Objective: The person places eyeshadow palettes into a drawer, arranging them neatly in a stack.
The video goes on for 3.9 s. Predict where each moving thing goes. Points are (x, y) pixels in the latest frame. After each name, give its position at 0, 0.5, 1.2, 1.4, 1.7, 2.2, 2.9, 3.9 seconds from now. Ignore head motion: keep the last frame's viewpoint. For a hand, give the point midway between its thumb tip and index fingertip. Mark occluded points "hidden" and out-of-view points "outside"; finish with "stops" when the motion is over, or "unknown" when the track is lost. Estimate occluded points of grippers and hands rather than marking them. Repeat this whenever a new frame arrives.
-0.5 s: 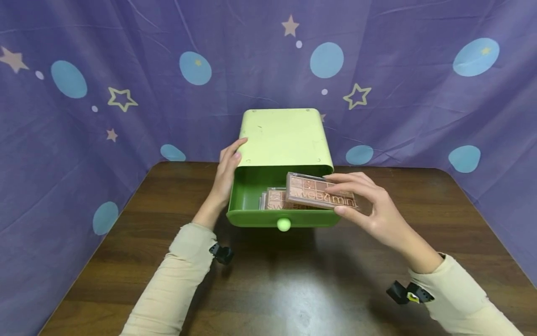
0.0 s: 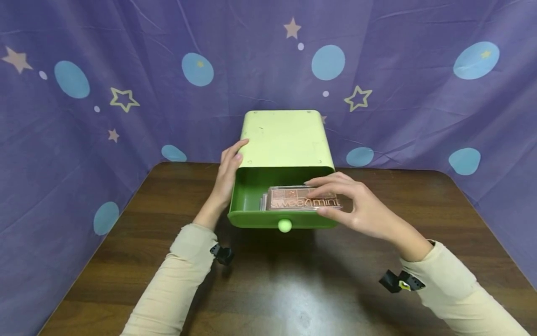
green drawer with round knob: (284, 210) (284, 210) (284, 210) (284, 210) (284, 210) (284, 210) (284, 210) (284, 182)
right hand: (306, 203) (306, 202) (312, 198) (318, 212) (300, 242) (287, 233) (279, 228) (278, 190)

